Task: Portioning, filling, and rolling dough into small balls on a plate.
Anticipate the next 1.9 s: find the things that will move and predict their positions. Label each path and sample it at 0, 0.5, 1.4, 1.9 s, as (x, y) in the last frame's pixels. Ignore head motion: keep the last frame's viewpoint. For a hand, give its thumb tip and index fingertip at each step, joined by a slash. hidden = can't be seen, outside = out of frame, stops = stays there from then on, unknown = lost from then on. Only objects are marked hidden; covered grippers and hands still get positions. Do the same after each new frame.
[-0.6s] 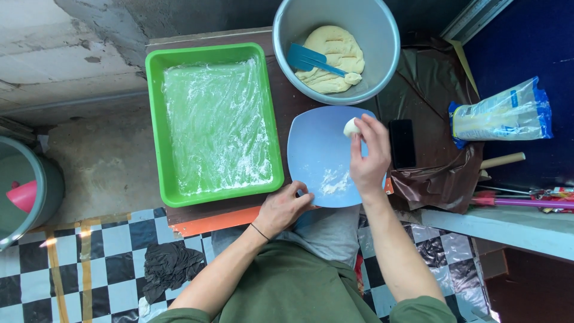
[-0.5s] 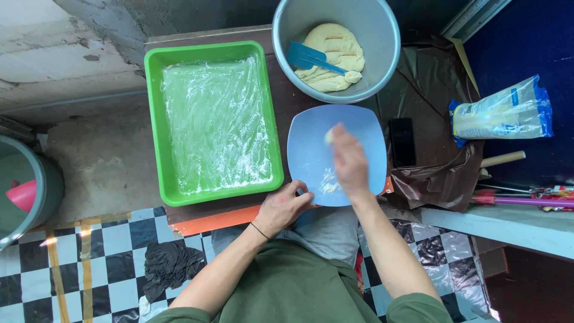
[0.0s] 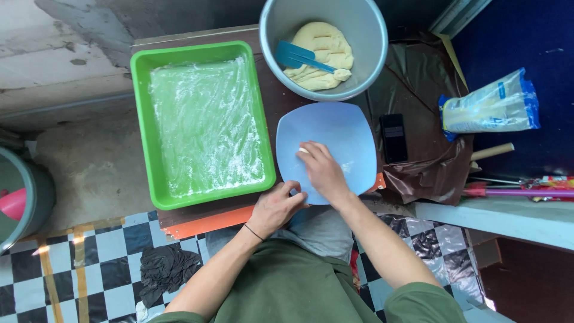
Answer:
small dough ball: (307, 152) (320, 139) (319, 139) (319, 147)
right hand: (306, 157)/(298, 148) (315, 147)/(317, 129) (316, 148)/(318, 130) (316, 150)/(314, 140)

